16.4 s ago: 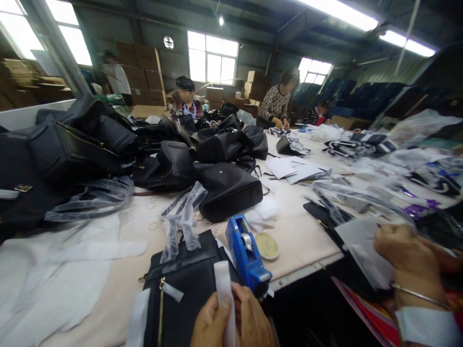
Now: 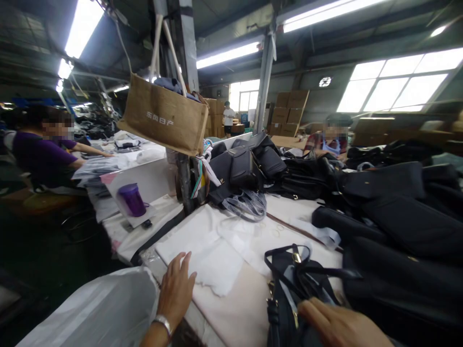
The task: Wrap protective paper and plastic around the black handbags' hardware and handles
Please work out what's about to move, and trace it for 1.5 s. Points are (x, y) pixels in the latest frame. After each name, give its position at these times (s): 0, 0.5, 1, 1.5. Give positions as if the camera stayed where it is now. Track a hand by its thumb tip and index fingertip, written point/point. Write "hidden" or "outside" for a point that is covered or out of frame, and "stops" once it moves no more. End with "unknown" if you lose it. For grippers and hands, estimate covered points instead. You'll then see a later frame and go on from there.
left hand: (191, 275)/(192, 261) (183, 252)/(181, 247) (201, 263)/(196, 285) (204, 272)/(196, 281)

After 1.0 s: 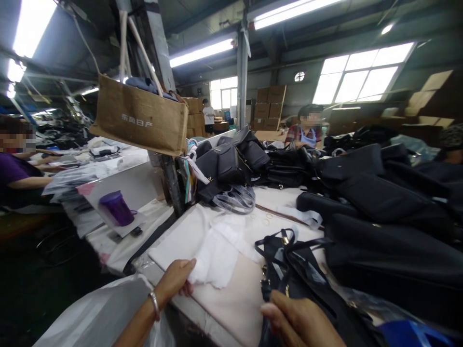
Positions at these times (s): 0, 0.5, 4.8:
thin white wrapping paper piece: (213, 258) (215, 258) (236, 307)
left hand: (196, 258)/(194, 279) (199, 265)/(193, 275) outside/(255, 333)
right hand: (260, 305)/(273, 331) (253, 311)/(251, 320) outside

